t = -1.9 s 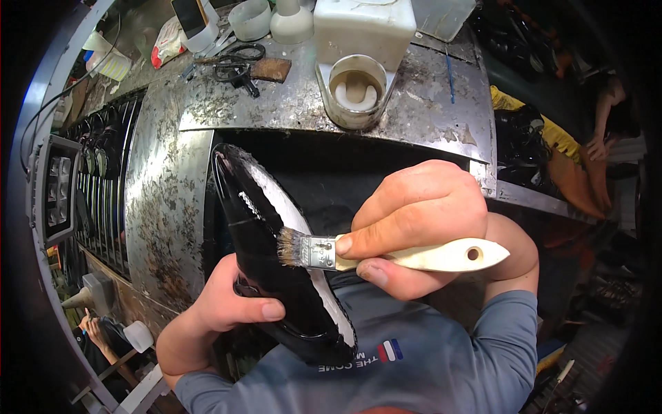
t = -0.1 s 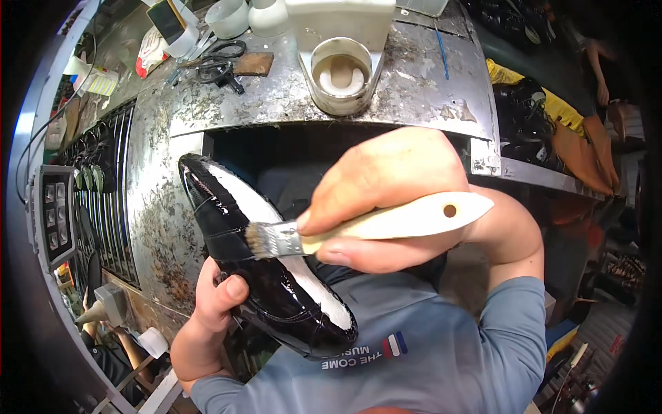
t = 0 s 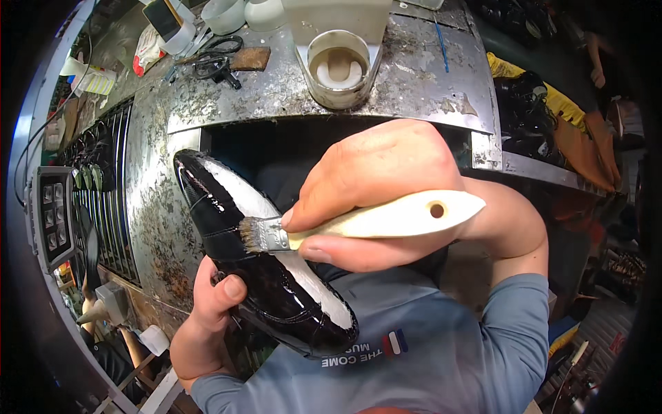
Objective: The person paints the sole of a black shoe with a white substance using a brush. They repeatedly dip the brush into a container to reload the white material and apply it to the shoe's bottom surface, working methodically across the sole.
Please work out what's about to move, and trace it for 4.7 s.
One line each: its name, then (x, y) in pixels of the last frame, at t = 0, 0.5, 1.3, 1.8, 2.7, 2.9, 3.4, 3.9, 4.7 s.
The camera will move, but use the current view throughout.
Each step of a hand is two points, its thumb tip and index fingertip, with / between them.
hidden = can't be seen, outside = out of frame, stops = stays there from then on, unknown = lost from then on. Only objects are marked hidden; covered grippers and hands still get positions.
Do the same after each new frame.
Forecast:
paintbrush with cream handle: (357, 225) (398, 288) (406, 304) (351, 263) (372, 166) (383, 170) (404, 155) (390, 131) (528, 115)
black shoe with white bottom: (265, 257) (255, 249) (295, 260) (268, 304) (246, 257) (175, 234) (109, 180) (110, 152) hidden
left hand: (239, 281)/(273, 234) (220, 257)/(250, 224) (260, 229)/(307, 204) (276, 235)/(325, 212) (204, 254)/(241, 215) (171, 251)/(169, 221) (104, 173)/(91, 187) (115, 150)/(102, 158) (134, 203)/(114, 205)
right hand: (310, 245)/(301, 221) (357, 302)/(349, 288) (365, 319)/(345, 312) (336, 301)/(323, 300) (364, 198)/(334, 175) (395, 190)/(366, 168) (411, 169)/(393, 149) (377, 146)/(364, 127) (521, 131)/(524, 113)

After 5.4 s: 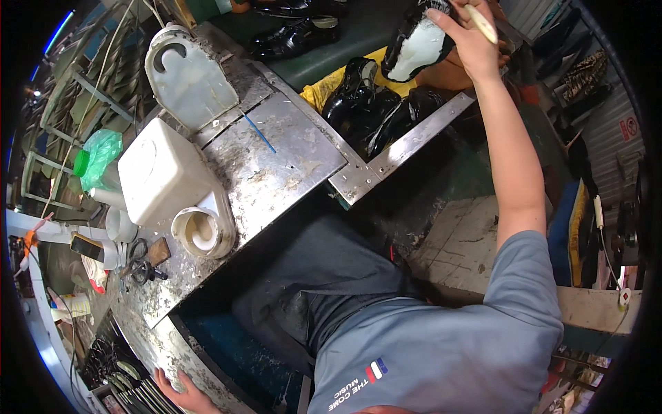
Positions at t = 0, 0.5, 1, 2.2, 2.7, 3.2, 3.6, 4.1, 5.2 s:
paintbrush with cream handle: (476, 18) (228, 272) (216, 207) (236, 259) (239, 308) (280, 350) (287, 370) (265, 383) (251, 360)
black shoe with white bottom: (422, 41) (276, 356) (275, 364) (250, 381) (245, 380) (233, 373) (230, 369) (240, 366) (238, 369)
left hand: (176, 374)/(157, 370) (294, 388)/(263, 308) (298, 397)/(269, 343) (245, 390)/(234, 389) (262, 401)/(255, 395) (227, 380)/(220, 374) (212, 363)/(184, 353) (242, 362)/(198, 345) (263, 405)/(258, 366)
right hand: (435, 13)/outside (253, 368)/(189, 289) (200, 234)/(206, 213) (234, 279)/(219, 262) (235, 328)/(223, 315) (274, 367)/(260, 360) (285, 384)/(264, 379) (271, 391)/(245, 389) (248, 364)/(229, 367)

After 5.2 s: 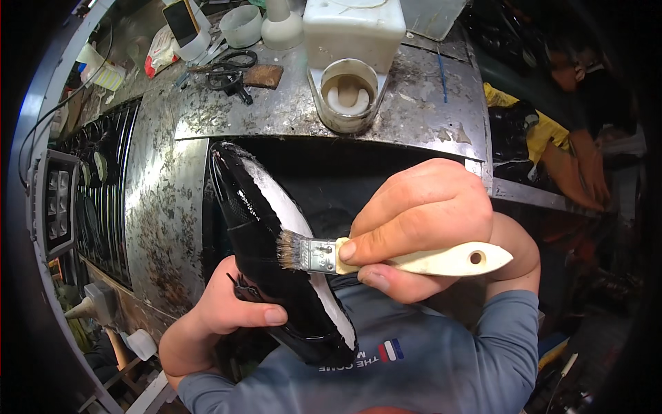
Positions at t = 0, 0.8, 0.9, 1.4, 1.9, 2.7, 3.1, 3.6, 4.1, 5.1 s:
paintbrush with cream handle: (391, 258) (401, 93) (393, 93) (388, 102) (367, 230) (410, 304) (407, 303) (366, 275) (328, 247) (402, 167)
black shoe with white bottom: (281, 254) (269, 263) (270, 262) (263, 261) (275, 260) (268, 258) (292, 266) (266, 298) (248, 309) (121, 200)
left hand: (286, 317)/(303, 265) (239, 279)/(263, 244) (237, 277)/(261, 242) (231, 275)/(255, 243) (252, 283)/(277, 241) (212, 243)/(250, 224) (253, 238)/(289, 220) (273, 232)/(307, 215) (281, 227)/(313, 213) (116, 208)/(111, 203)
right hand: (365, 260)/(349, 250) (385, 99)/(384, 87) (382, 95)/(381, 86) (375, 105)/(376, 91) (328, 244)/(329, 224) (378, 312)/(372, 305) (364, 311)/(353, 305) (322, 298)/(320, 298) (330, 280)/(321, 274) (412, 183)/(392, 163)

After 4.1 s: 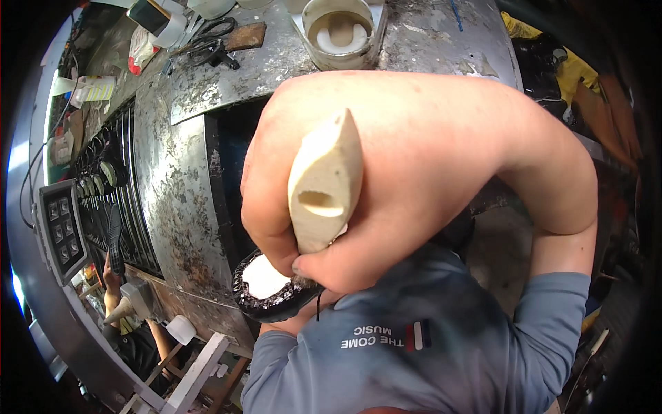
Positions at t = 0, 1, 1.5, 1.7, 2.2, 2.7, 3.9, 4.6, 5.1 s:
paintbrush with cream handle: (319, 223) (410, 104) (418, 100) (439, 115) (560, 58) (526, 44) (304, 176) (382, 13) (386, 34)
black shoe with white bottom: (271, 284) (133, 198) (115, 171) (120, 145) hidden hidden hidden hidden hidden
black shoe with white bottom: (540, 64) (540, 64) (540, 64) (540, 64) (540, 64) (526, 58) (254, 198) (301, 230) (263, 230)
left hand: (296, 191)/(331, 170) (129, 208)/(126, 204) (115, 172)/(103, 179) (125, 152)/(112, 162) (122, 183)/(107, 186) (160, 221)/(142, 214) (252, 233)/(252, 175) (280, 269)/(293, 213) (314, 256)/(278, 211)
right hand: (323, 267)/(314, 258) (426, 125)/(397, 100) (419, 124)/(397, 96) (425, 131)/(412, 109) (547, 56)/(552, 47) (529, 54)/(522, 38) (288, 231)/(259, 176) (368, 15)/outside (374, 40)/(372, 24)

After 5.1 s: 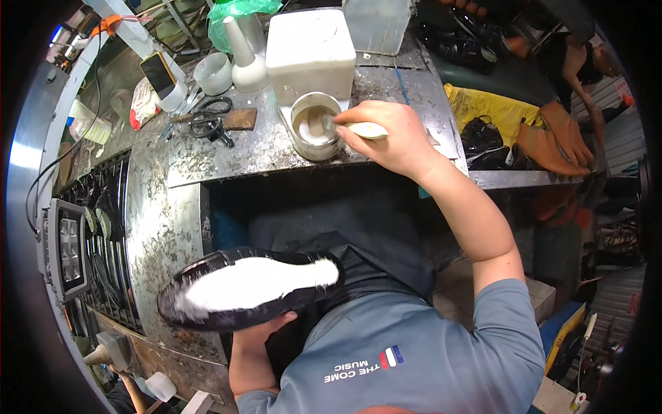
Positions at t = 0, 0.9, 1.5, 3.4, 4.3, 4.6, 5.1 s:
paintbrush with cream handle: (352, 127) (363, 220) (394, 290) (355, 258) (347, 119) (349, 125) (333, 229)
black shoe with white bottom: (251, 288) (272, 294) (257, 278) (277, 280) (270, 288) (263, 287) (270, 288)
left hand: (298, 308)/(267, 269) (301, 361)/(290, 316) (233, 279)/(237, 265) (289, 328)/(295, 282) (249, 310)/(260, 267) (245, 309)/(253, 265) (264, 319)/(266, 266)
right hand: (343, 133)/(342, 120) (341, 241)/(334, 221) (374, 308)/(362, 292) (332, 267)/(325, 257) (339, 119)/(338, 110) (340, 126)/(338, 114) (306, 245)/(301, 225)

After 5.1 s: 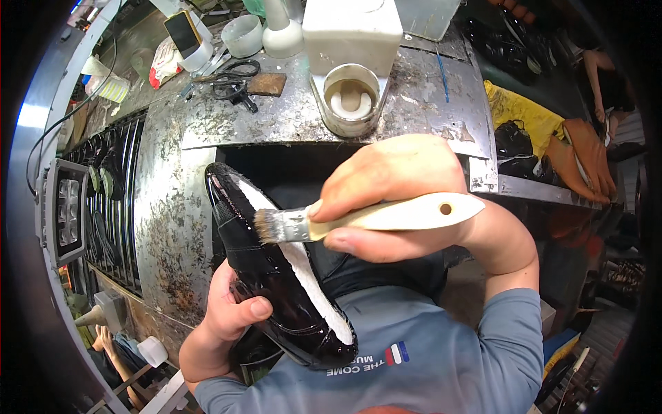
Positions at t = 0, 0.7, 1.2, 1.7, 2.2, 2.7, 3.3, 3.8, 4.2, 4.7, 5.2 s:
paintbrush with cream handle: (364, 217) (386, 281) (408, 304) (405, 295) (352, 270) (368, 236) (417, 174) (417, 172) (431, 175) (500, 112) (556, 142)
black shoe with white bottom: (279, 269) (267, 263) (271, 261) (299, 267) (279, 309) (298, 293) (220, 239) (126, 200) (121, 165) hidden hidden
left hand: (268, 304)/(277, 243) (245, 281)/(256, 237) (227, 257)/(258, 232) (269, 234)/(315, 220) (297, 246)/(349, 247) (304, 255)/(360, 265) (213, 261)/(220, 221) (121, 194)/(110, 186) (124, 164)/(108, 163) (110, 179)/(96, 182) (165, 221)/(148, 212)
right hand: (330, 231)/(328, 208) (349, 294)/(349, 286) (369, 312)/(363, 308) (362, 308)/(350, 303) (342, 295)/(332, 296) (359, 260)/(355, 257) (429, 189)/(414, 163) (422, 187)/(410, 167) (428, 189)/(420, 168) (486, 103)/(477, 90) (541, 148)/(553, 137)

